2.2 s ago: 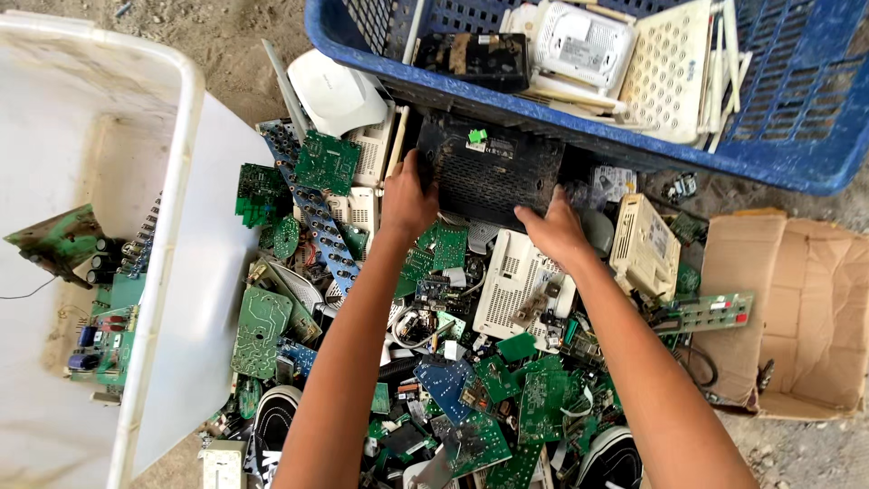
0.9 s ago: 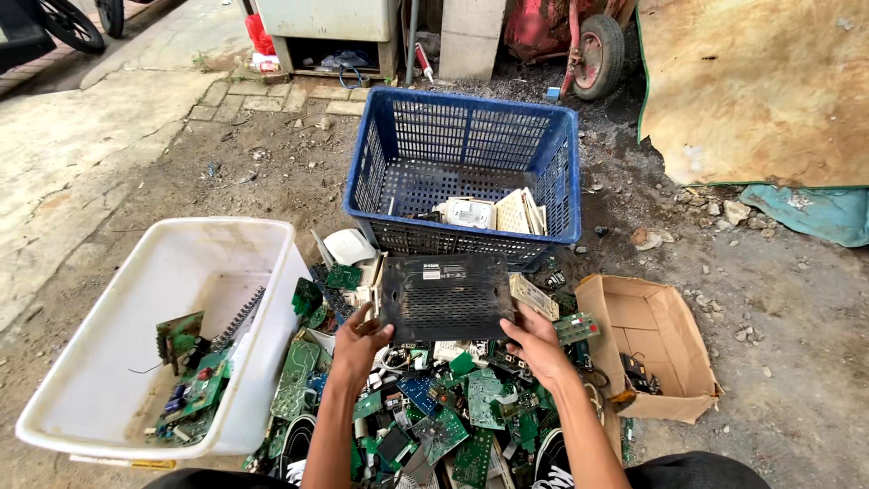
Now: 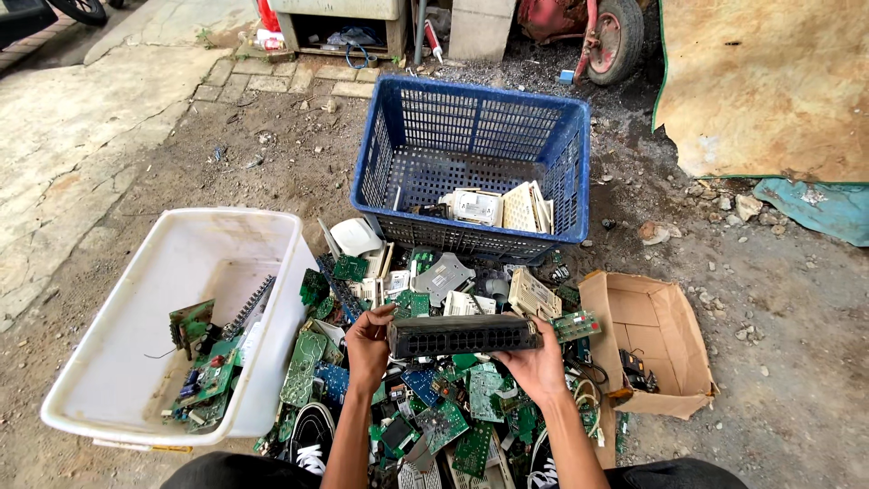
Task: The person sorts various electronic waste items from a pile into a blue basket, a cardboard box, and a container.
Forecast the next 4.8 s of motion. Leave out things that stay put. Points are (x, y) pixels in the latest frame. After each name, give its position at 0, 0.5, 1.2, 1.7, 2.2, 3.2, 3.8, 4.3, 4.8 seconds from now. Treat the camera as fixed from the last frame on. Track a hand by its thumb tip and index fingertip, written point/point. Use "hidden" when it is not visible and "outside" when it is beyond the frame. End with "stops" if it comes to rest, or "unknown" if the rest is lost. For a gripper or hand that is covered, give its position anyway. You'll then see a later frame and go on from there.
black plastic router: (463, 336) (452, 326) (455, 294) (469, 210) (438, 175) (419, 202) (413, 197) stops
left hand: (396, 330)/(392, 324) (386, 317)/(381, 292) (384, 289)/(391, 281) (441, 235)/(418, 191) (411, 206)/(394, 163) (401, 227)/(392, 216) (410, 205)/(406, 205) (446, 288)/(446, 288) (403, 326)/(406, 320)
right hand: (537, 317)/(512, 314) (526, 339)/(512, 302) (517, 284)/(520, 271) (525, 215)/(521, 223) (451, 190)/(478, 181) (444, 211)/(450, 196) (447, 204)/(447, 196) (476, 262)/(468, 258) (487, 292)/(479, 284)

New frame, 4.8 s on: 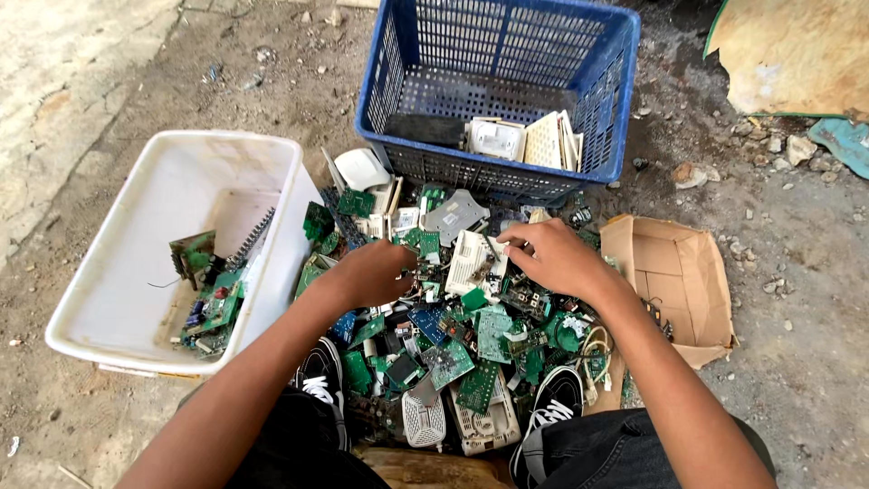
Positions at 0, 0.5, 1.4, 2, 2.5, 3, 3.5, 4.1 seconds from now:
small green circuit board: (429, 244) (429, 244) (429, 244) (428, 239) (447, 228) (470, 237) (471, 231) (464, 218)
left hand: (411, 279)/(415, 272) (410, 288)/(410, 281) (410, 333)/(418, 326) (402, 313)/(402, 310) (436, 250)/(434, 178) (455, 259)/(463, 210) (463, 258)/(454, 213) (454, 215)/(448, 263)
right hand: (512, 246)/(501, 236) (483, 267)/(472, 263) (419, 254)/(444, 232) (437, 248)/(441, 257) (474, 222)/(456, 227) (503, 225)/(487, 224) (507, 228)/(494, 207) (503, 223)/(488, 217)

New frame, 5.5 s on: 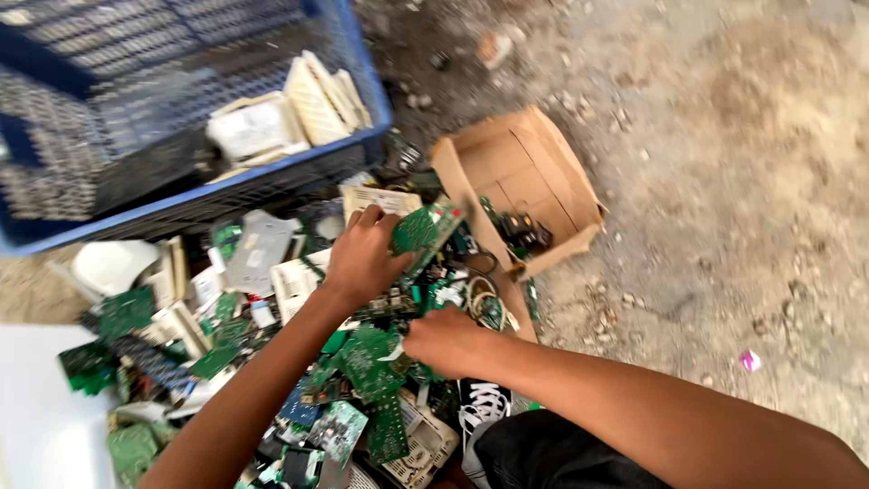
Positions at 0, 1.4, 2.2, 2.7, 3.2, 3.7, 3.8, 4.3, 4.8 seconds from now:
small green circuit board: (414, 231) (506, 215) hidden hidden hidden hidden hidden hidden hidden
green circuit board with display window: (368, 361) (368, 361) (368, 361) (368, 361) (368, 361) (371, 361) (349, 363) (183, 464) (148, 452)
left hand: (410, 259)/(396, 225) (487, 232)/(485, 224) outside outside/(206, 483) (387, 397)/(368, 343) (365, 409)/(349, 335) (339, 419)/(321, 340) outside/(142, 476) outside/(130, 459)
right hand: (427, 347)/(427, 352) (453, 314)/(448, 310) (284, 382)/(283, 360) (289, 385)/(279, 364) (313, 376)/(306, 355) (311, 353)/(306, 331) (305, 351)/(293, 332) (247, 426)/(196, 402) (172, 437)/(168, 408)

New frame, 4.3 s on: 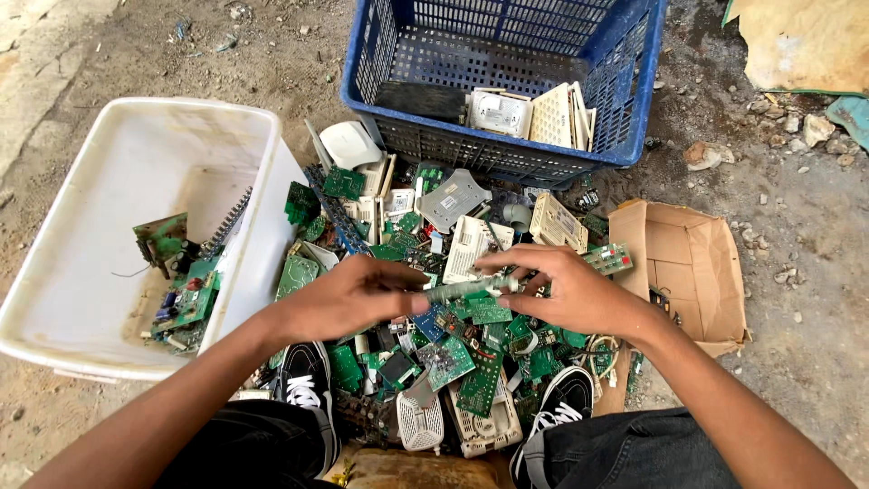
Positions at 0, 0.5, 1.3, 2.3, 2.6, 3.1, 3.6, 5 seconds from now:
green circuit board with display window: (466, 289) (428, 270) (426, 271) (463, 239) (472, 237) (535, 231) (674, 267) (653, 264)
left hand: (432, 299)/(429, 280) (375, 243)/(389, 270) (380, 224)/(391, 259) (444, 279)/(422, 205) (460, 301)/(436, 192) (506, 279)/(510, 191) (645, 298)/(657, 237) (589, 278)/(584, 268)
right hand: (508, 294)/(479, 258) (474, 267)/(463, 250) (479, 288)/(470, 285) (514, 235)/(506, 230) (514, 238)/(507, 233) (577, 316)/(571, 307) (659, 307)/(649, 293) (663, 276)/(652, 262)

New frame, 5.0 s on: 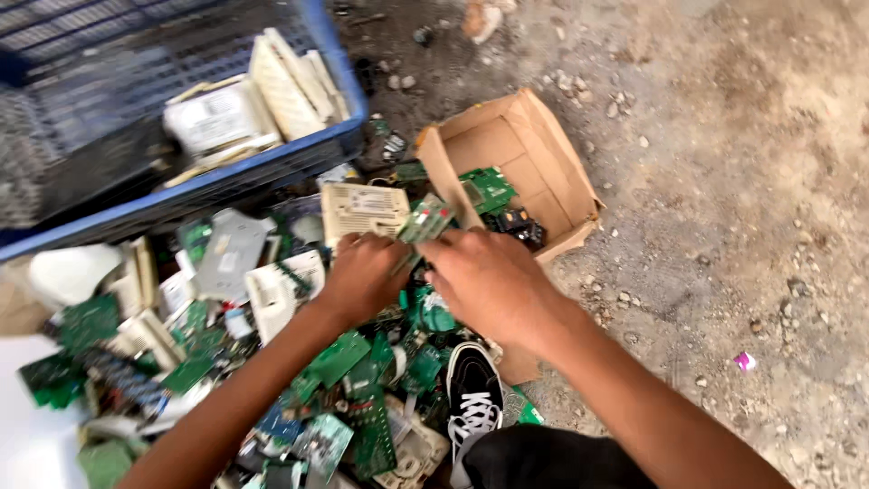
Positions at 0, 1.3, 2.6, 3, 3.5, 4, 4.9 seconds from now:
narrow brown and green circuit strip: (292, 278) (292, 278) (294, 283) (166, 437) outside outside outside
left hand: (411, 271)/(404, 259) outside (286, 291)/(292, 291) (209, 425)/(215, 424) outside outside outside
right hand: (438, 275)/(424, 258) (322, 354)/(311, 339) (351, 327)/(341, 313) (241, 388)/(219, 364) outside outside/(123, 477) (149, 482)/(131, 457)

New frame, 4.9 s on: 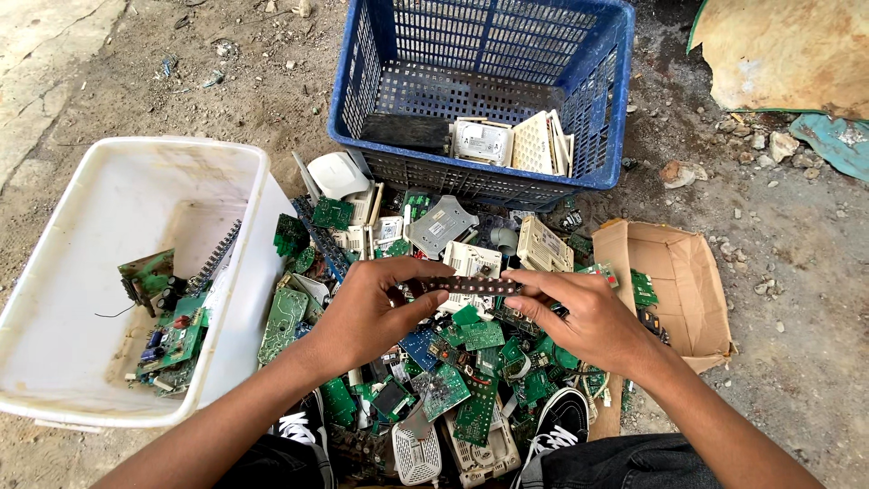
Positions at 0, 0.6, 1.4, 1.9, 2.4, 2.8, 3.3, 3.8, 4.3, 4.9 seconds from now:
narrow brown and green circuit strip: (470, 285) (477, 282) (520, 272) (625, 281) (643, 303) (641, 296) (641, 296) (641, 296) hidden hidden
left hand: (445, 293)/(453, 266) (441, 290)/(454, 261) (474, 275)/(483, 266) (598, 279)/(598, 283) (611, 303)/(619, 301) (610, 303)/(614, 302) (634, 291)/(636, 295) (466, 295)/(470, 305) (373, 350)/(372, 354) (333, 342)/(324, 333)
right hand: (519, 295)/(509, 279) (522, 291)/(508, 269) (571, 298)/(555, 275) (638, 320)/(636, 310) (648, 364)/(636, 344) (647, 349)/(648, 345) (645, 332)/(644, 337) (583, 311)/(577, 299) (540, 305)/(529, 294) (480, 300)/(479, 303)

